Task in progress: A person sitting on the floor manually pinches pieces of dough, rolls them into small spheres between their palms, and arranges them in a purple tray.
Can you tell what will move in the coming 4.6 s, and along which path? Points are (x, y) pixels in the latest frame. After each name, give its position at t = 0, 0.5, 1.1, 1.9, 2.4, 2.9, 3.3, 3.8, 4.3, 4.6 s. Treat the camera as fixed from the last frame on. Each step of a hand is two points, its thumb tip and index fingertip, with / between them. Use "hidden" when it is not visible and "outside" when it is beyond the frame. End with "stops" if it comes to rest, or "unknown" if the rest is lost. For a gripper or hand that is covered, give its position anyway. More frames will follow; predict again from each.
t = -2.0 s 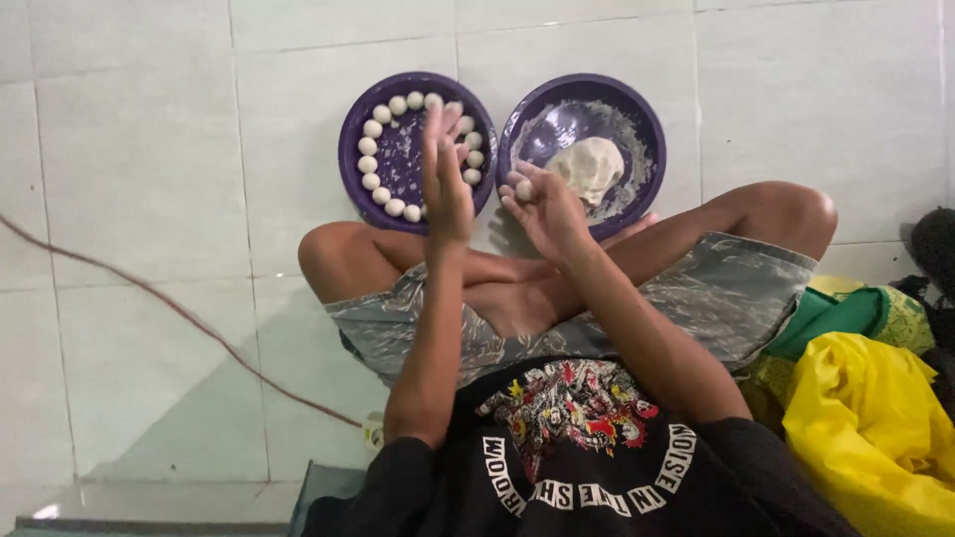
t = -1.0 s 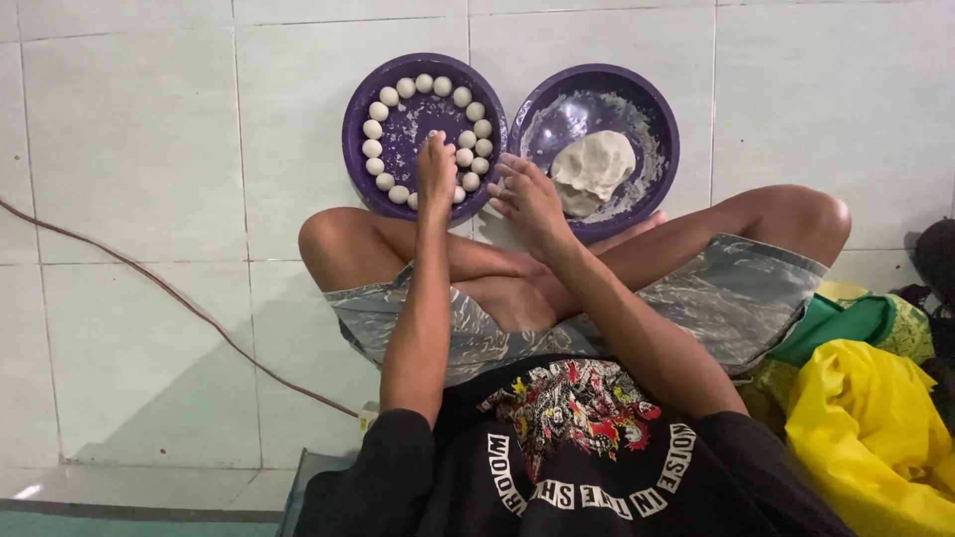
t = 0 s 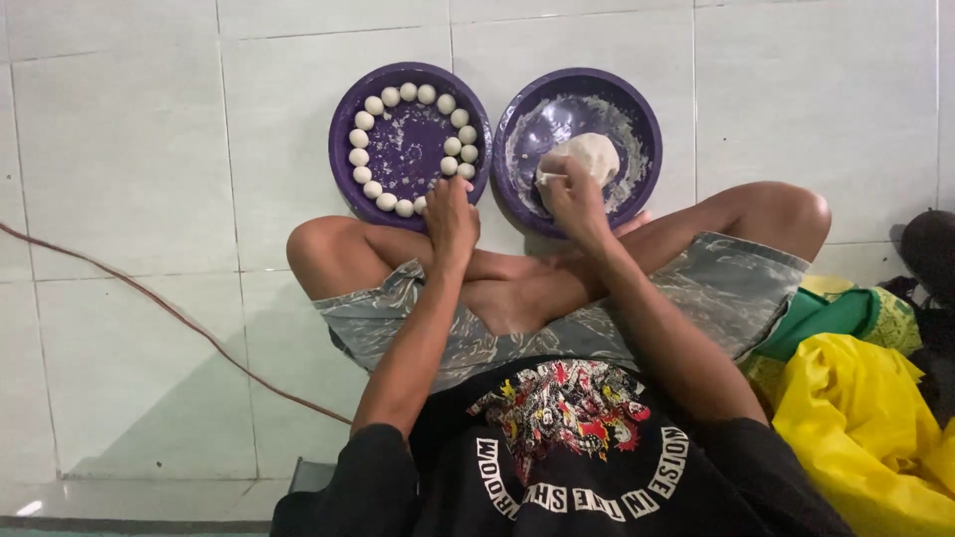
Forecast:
purple tray of dough balls: (409, 145) (415, 126) (421, 146) stops
large lump of dough: (580, 169) (587, 165) (588, 165) (585, 167) (588, 168) (585, 169) (592, 170) (594, 173) (599, 170) (625, 171)
left hand: (469, 208)/(468, 190) (476, 189)/(471, 168) (529, 193)/(533, 160) (542, 195)/(538, 176) (554, 197)/(538, 174) (561, 200)/(538, 188) (554, 196)/(547, 190) (527, 192)/(528, 157) (520, 185)/(527, 153) (523, 138)/(528, 110)
right hand: (552, 180)/(539, 164) (539, 181)/(526, 172) (550, 191)/(546, 177) (552, 200)/(556, 193) (553, 198)/(560, 192) (549, 183)/(564, 170) (560, 206)/(561, 202) (535, 210)/(542, 198) (529, 183)/(535, 185) (540, 143)/(539, 140)

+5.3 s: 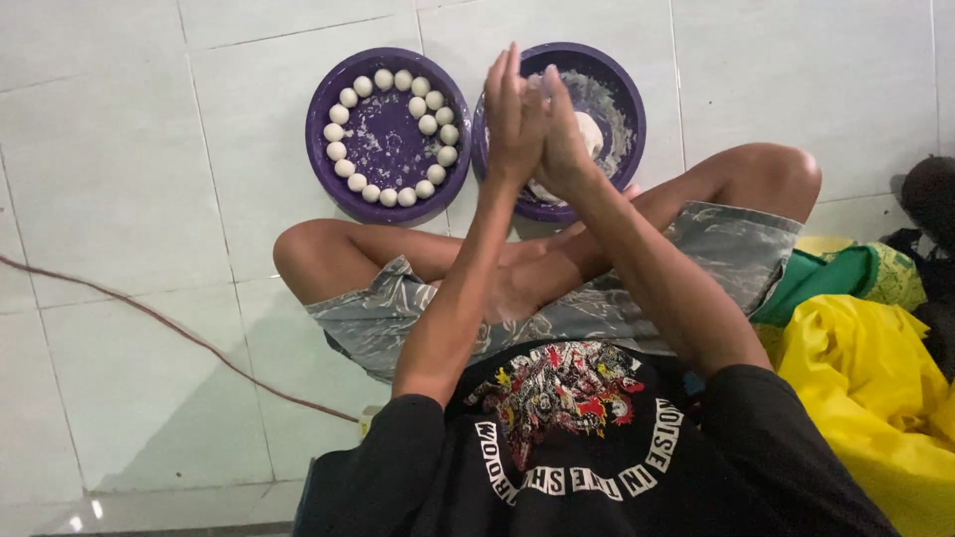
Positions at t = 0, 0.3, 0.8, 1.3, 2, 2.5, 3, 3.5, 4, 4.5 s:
left hand: (534, 83)/(515, 45) (533, 79)/(518, 36) (536, 103)/(521, 53) (508, 96)/(504, 58) (496, 120)/(498, 79) (510, 106)/(515, 79) (498, 114)/(503, 89) (492, 88)/(496, 62) (486, 106)/(479, 62) (487, 132)/(479, 69)
right hand: (549, 76)/(511, 103) (560, 77)/(497, 72) (557, 77)/(519, 60) (525, 96)/(515, 66) (528, 95)/(522, 51) (537, 130)/(527, 124) (532, 121)/(523, 114) (517, 116)/(496, 83) (558, 105)/(517, 94) (513, 147)/(496, 109)

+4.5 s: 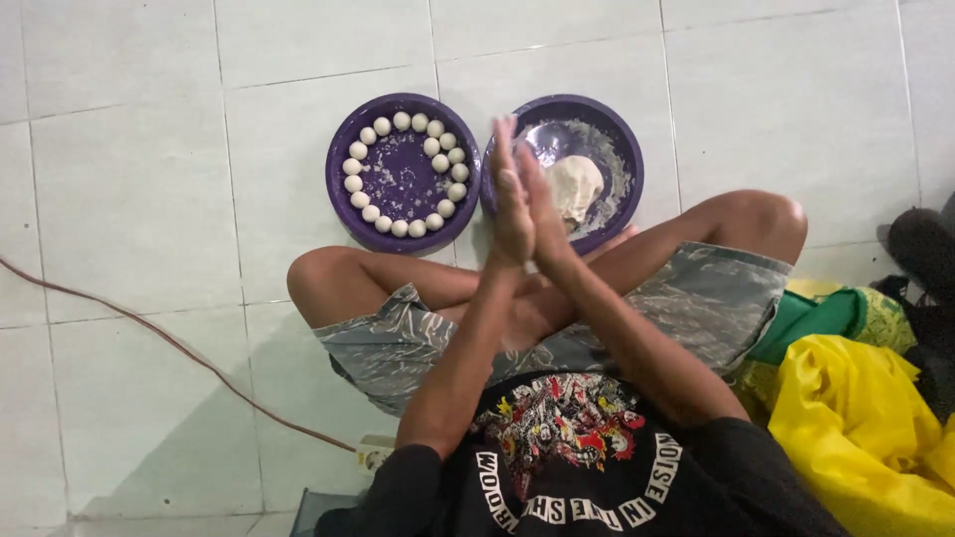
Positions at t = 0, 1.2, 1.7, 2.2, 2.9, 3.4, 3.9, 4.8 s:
small white dough ball: hidden (526, 218) (540, 215) (536, 218) (533, 218) (542, 238) (540, 233) (537, 225)
left hand: (504, 175)/(498, 119) (490, 178)/(492, 116) (527, 196)/(513, 133) (515, 180)/(503, 109) (510, 204)/(500, 138) (523, 230)/(518, 144) (502, 212)/(502, 131) (498, 206)/(499, 126)
right hand: (527, 188)/(512, 154) (548, 167)/(536, 133) (541, 175)/(550, 131) (528, 158)/(499, 143) (535, 167)/(512, 136) (561, 151)/(541, 113) (550, 184)/(534, 138) (573, 151)/(539, 108)

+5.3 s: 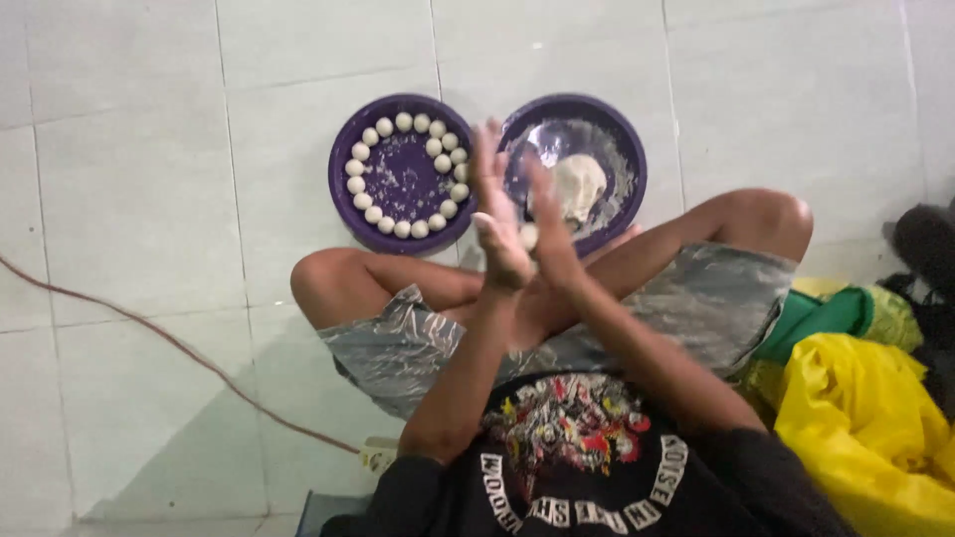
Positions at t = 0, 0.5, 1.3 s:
small white dough ball: (527, 236) (542, 264) (551, 246)
left hand: (472, 221)/(480, 123) (540, 208)/(515, 159) (524, 253)/(522, 176)
right hand: (549, 196)/(531, 156) (545, 222)/(534, 173) (585, 185)/(573, 125)

